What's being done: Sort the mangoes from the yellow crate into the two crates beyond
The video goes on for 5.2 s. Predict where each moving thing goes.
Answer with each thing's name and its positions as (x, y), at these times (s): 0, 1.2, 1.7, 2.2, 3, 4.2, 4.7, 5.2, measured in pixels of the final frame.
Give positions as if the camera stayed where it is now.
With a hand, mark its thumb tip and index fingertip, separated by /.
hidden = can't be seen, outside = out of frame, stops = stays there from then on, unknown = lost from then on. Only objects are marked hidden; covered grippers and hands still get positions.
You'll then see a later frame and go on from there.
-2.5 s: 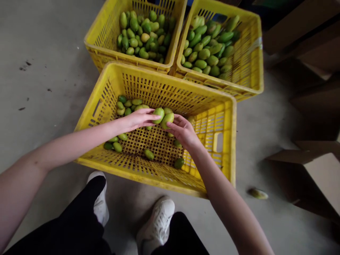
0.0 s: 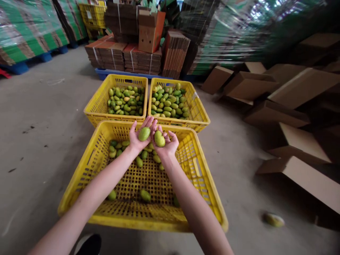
green mango: (144, 134) (126, 154) (171, 102) hidden hidden hidden hidden hidden
pale green mango: hidden hidden hidden hidden hidden (129, 145) (132, 148) (140, 154)
left hand: (138, 121)/(147, 116) (128, 149)/(125, 148) (162, 95)/(161, 98) (130, 175)/(127, 172) (135, 159)/(136, 144) (134, 150)/(135, 141) (130, 144)/(139, 141) (143, 164)/(143, 150)

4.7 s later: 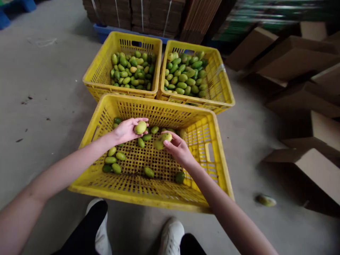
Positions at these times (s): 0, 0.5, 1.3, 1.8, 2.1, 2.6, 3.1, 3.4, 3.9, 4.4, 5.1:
pale green mango: (141, 127) (150, 135) (153, 140) (154, 143) (154, 144) (152, 138) (152, 136) stops
blemished yellowish mango: (166, 138) (166, 139) (165, 141) (167, 148) (165, 148) (163, 142) (163, 141) (165, 141) (164, 139) (164, 138) (162, 140)
left hand: (139, 124)/(148, 121) (153, 146)/(153, 131) (156, 149)/(157, 136) (156, 139)/(155, 139) (156, 142)/(153, 139) (154, 148)/(154, 134) (154, 136)/(155, 131) (154, 137)/(153, 132) (153, 135)/(154, 133) (150, 130)/(151, 130) (155, 135)/(154, 137)
right hand: (164, 141)/(161, 134) (161, 143)/(164, 134) (159, 147)/(162, 137) (167, 137)/(164, 139) (166, 137)/(165, 140) (160, 148)/(166, 137) (167, 137)/(162, 138) (166, 141)/(163, 136) (171, 138)/(167, 135) (168, 141)/(167, 133) (165, 142)/(160, 138)

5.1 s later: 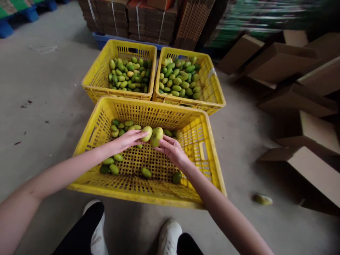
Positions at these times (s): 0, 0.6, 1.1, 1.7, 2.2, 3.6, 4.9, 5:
left hand: (150, 133)/(150, 135) (150, 136)/(149, 138) (151, 145)/(151, 133) (150, 141)/(149, 135) (147, 135)/(146, 131) (149, 146)/(154, 136) stops
right hand: (159, 140)/(155, 136) (161, 137)/(155, 138) (154, 144)/(160, 134) (157, 142)/(156, 135) (162, 137)/(162, 137) (154, 146)/(160, 137) stops

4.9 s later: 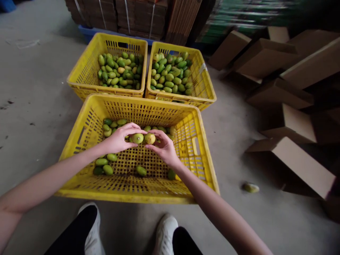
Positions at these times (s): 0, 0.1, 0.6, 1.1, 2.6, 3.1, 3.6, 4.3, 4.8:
pale green mango: (138, 138) (138, 138) (138, 140) (135, 121) hidden hidden (113, 52) stops
blemished yellowish mango: (150, 139) (150, 138) (148, 147) (157, 120) (173, 149) hidden hidden hidden (150, 168)
left hand: (140, 144)/(146, 135) (140, 145)/(146, 135) (141, 135)/(141, 144) (132, 114)/(142, 114) unknown
right hand: (145, 147)/(149, 134) (146, 147)/(149, 133) (150, 137)/(148, 137) (160, 115)/(151, 109) (164, 141)/(167, 138) (155, 156)/(154, 157) unknown

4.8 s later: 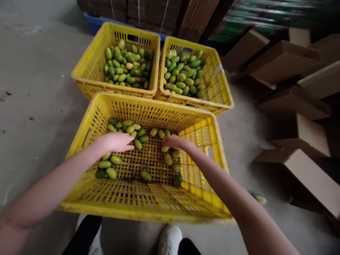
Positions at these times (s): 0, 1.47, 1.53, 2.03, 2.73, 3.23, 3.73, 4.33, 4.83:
light green mango: hidden hidden hidden hidden hidden (145, 131) (149, 131) (151, 132) (152, 134)
green mango: hidden (162, 170) (162, 170) (162, 170) (162, 170) (160, 145) (172, 135) (165, 140) (166, 137)
left hand: (133, 147)/(133, 141) (131, 128)/(132, 126) (131, 129)/(132, 127) (136, 135)/(137, 125) (146, 131)/(140, 133) (150, 127)/(148, 139) (156, 142)/(154, 130) (155, 144)/(156, 128) (154, 138)/(153, 134)
right hand: (166, 145)/(165, 143) (163, 150)/(162, 145) (163, 151)/(162, 146) (161, 151)/(160, 147) (156, 173)/(157, 166) (157, 150)/(162, 145) (165, 141)/(176, 132) (158, 145)/(167, 134) (170, 135)/(163, 134)

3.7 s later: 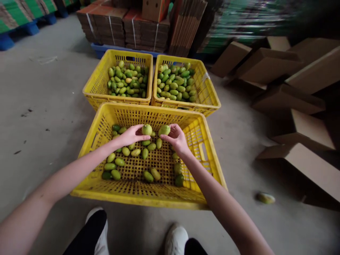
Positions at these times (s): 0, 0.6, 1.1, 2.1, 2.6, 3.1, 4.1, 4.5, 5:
light green mango: (147, 130) (148, 132) (149, 132) (146, 129) (149, 129) (149, 132) (142, 132) (138, 131) (146, 126)
green mango: (164, 130) (158, 134) (159, 132) (156, 133) (160, 132) (160, 136) (167, 140) (170, 134) (167, 130)
left hand: (152, 139)/(152, 130) (152, 140)/(153, 128) (150, 133)/(150, 132) (149, 131)/(149, 126) (147, 128)/(148, 126) (151, 135)/(152, 130) (143, 126)/(150, 127) (142, 120)/(148, 122) (142, 116)/(148, 110)
right hand: (160, 137)/(169, 130) (154, 140)/(161, 131) (162, 131)/(159, 133) (159, 133)/(157, 131) (162, 133)/(161, 130) (157, 135)/(155, 134) (163, 131)/(164, 134) (171, 121)/(164, 123) (172, 117)/(170, 118)

